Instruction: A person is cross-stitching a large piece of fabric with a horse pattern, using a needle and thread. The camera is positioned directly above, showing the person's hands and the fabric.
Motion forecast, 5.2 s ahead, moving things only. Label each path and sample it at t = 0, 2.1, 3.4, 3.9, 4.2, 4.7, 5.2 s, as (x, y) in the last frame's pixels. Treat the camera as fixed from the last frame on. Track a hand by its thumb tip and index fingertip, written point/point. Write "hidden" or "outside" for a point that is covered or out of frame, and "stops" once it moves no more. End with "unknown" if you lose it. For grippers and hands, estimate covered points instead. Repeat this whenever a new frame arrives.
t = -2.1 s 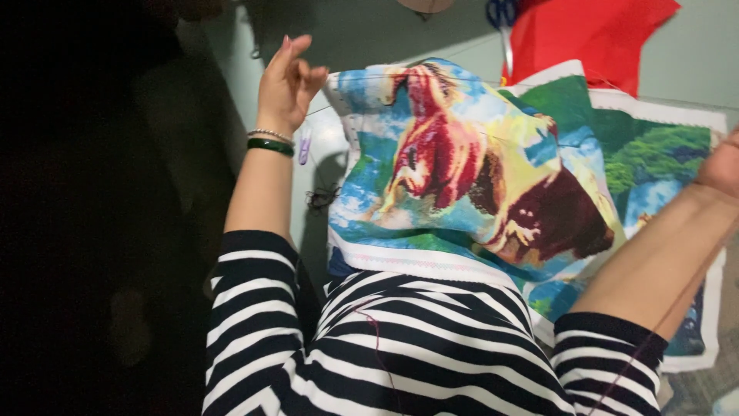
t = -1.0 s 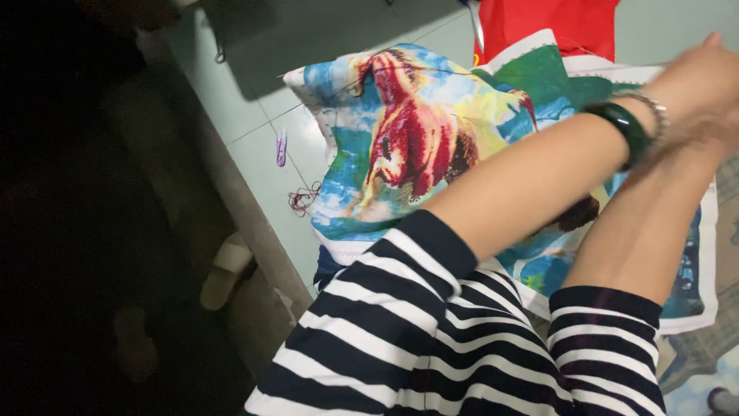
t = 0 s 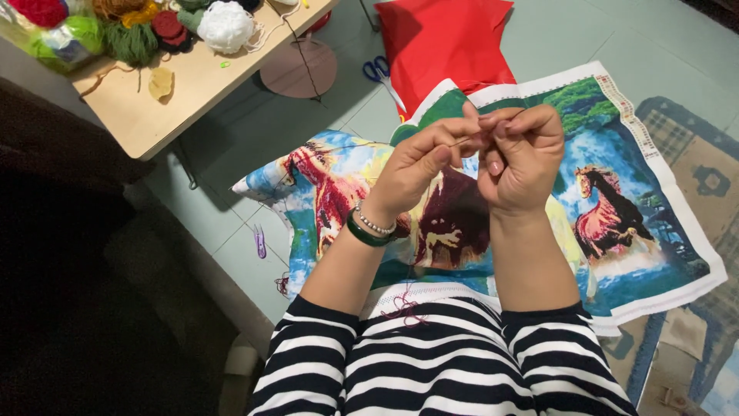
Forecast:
dark red embroidery thread: (468, 139) (327, 272) (400, 183) (396, 173) (393, 178) (391, 176) (380, 180)
left hand: (450, 149)/(462, 166) (359, 399)/(359, 398) (338, 129)/(337, 121) (332, 124)/(333, 117) (320, 123)/(321, 118) (319, 122)/(320, 116) (307, 118)/(310, 114)
right hand: (498, 116)/(516, 134) (654, 314)/(652, 343) (508, 246)/(517, 228) (466, 229)/(458, 222) (468, 241)/(461, 234) (462, 230)/(456, 215) (466, 248)/(447, 247)

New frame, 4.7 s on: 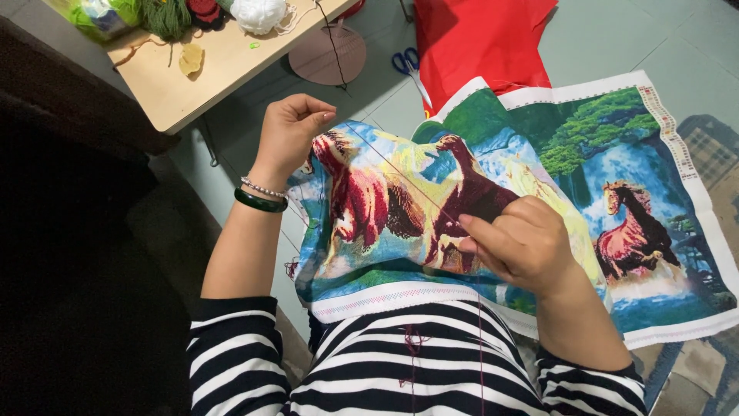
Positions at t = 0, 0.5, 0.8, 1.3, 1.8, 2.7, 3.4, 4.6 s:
dark red embroidery thread: (400, 174) (388, 178) (385, 172) (396, 178) (404, 204) (385, 221) (353, 244) (237, 203)
left hand: (333, 113)/(335, 106) (321, 108)/(324, 104) (320, 109)/(323, 104) (302, 113)/(302, 110) (247, 143)/(257, 168) (284, 173)/(292, 186) (304, 157)/(314, 166) (146, 134)/(152, 156)
right hand: (466, 238)/(462, 222) (468, 257)/(449, 253) (479, 245)/(446, 225) (494, 223)/(492, 224) (490, 239)/(495, 236) (475, 241)/(488, 233) (427, 277)/(422, 250) (434, 331)/(403, 275)

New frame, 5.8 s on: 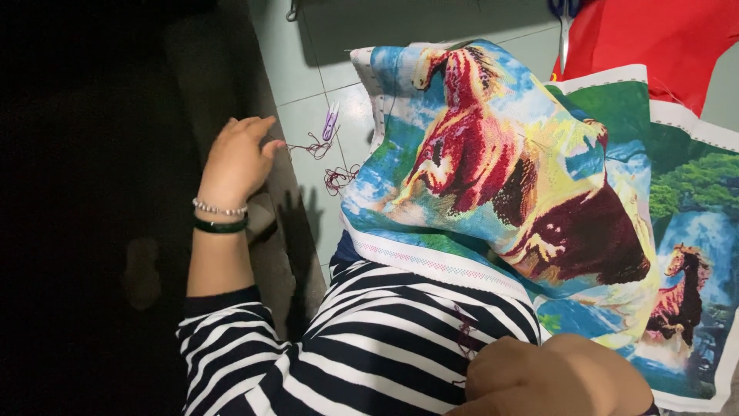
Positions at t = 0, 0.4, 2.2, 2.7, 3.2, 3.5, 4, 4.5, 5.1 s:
dark red embroidery thread: (464, 335) (464, 335) hidden (512, 190) (560, 193) (544, 185) (502, 184) (524, 172) (570, 209)
left hand: (278, 143)/(272, 118) outside (565, 243)/(569, 266) (225, 115)/(226, 111) (594, 207)/(597, 205) (541, 139)/(543, 156) (542, 181)/(540, 188) (190, 109)/(197, 111) (552, 235)/(588, 187)
right hand: outside outside outside (692, 221)/(667, 221) (614, 197)/(594, 202) (640, 244)/(624, 249) (571, 212)/(554, 193) (663, 203)/(655, 206) (634, 234)/(628, 228)

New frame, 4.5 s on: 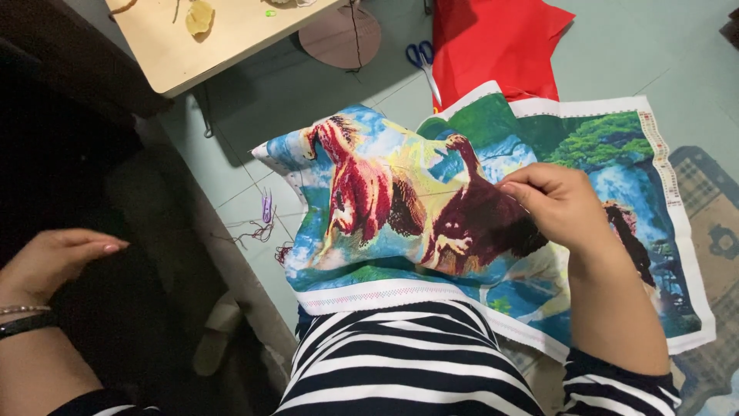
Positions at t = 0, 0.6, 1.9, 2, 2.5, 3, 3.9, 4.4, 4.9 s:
dark red embroidery thread: (427, 194) (458, 212) (436, 201) (437, 198) (413, 192) (404, 187) (411, 184) (420, 179) (425, 177)
left hand: (117, 246)/(126, 245) (430, 240)/(438, 193) (419, 208)/(430, 188) (424, 205)/(435, 193) (407, 180)/(420, 177) (398, 169)/(409, 166) (377, 168)/(393, 177) (401, 177)/(415, 182) (416, 178)/(417, 185)
right hand: (505, 184)/(502, 188) (479, 217)/(473, 214) (445, 200)/(446, 198) (444, 201)/(445, 199) (405, 221)/(400, 217) (386, 222)/(380, 209) (437, 189)/(428, 190) (426, 180)/(422, 182) (436, 159)/(435, 162)

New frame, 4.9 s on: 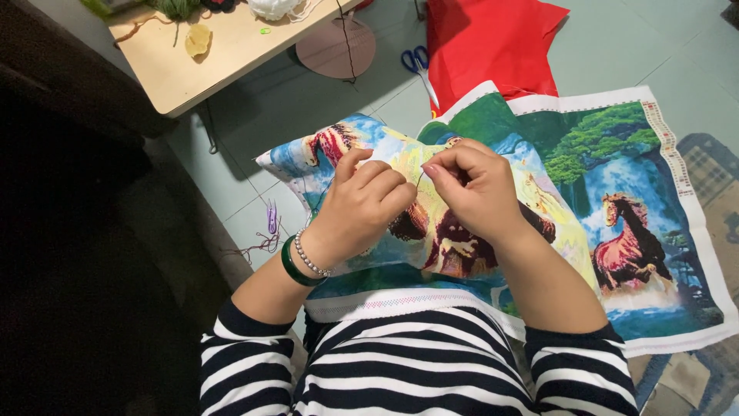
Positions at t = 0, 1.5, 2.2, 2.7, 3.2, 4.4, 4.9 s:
dark red embroidery thread: (418, 183) (415, 178) (429, 184) (413, 188) (413, 190) (415, 201) (430, 201)
left hand: (409, 185)/(411, 191) (409, 178)/(415, 171) (410, 187)/(417, 186) (422, 207)/(440, 203) (430, 212)/(436, 209) (430, 224)/(439, 223) (428, 217)/(437, 213)
right hand: (428, 165)/(427, 168) (415, 177)/(421, 172) (443, 170)/(446, 171) (446, 201)/(447, 201) (456, 202)/(455, 206) (454, 222)/(453, 221) (448, 209)/(448, 211)

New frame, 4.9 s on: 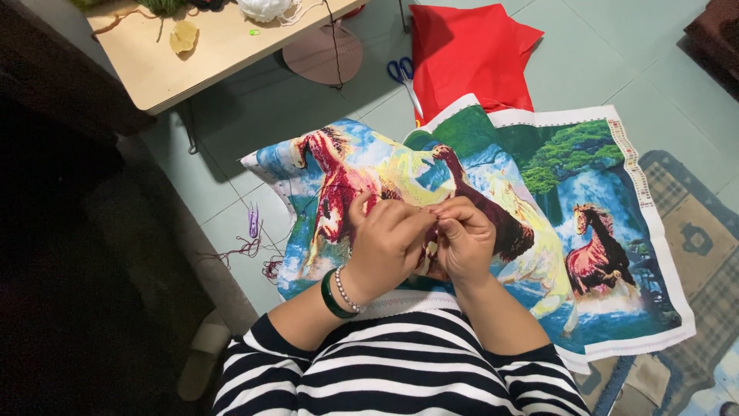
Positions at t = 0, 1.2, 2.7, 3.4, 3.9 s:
dark red embroidery thread: (425, 209) (422, 214) (424, 217) (416, 210) (408, 205)
left hand: (424, 224)/(434, 221) (430, 231)/(438, 228) (415, 224)/(435, 211) (411, 219)/(423, 210) (401, 208)/(412, 206)
right hand: (442, 217)/(441, 219) (448, 228)/(447, 227) (424, 233)/(442, 201) (412, 214)/(416, 206) (408, 209)/(413, 206)

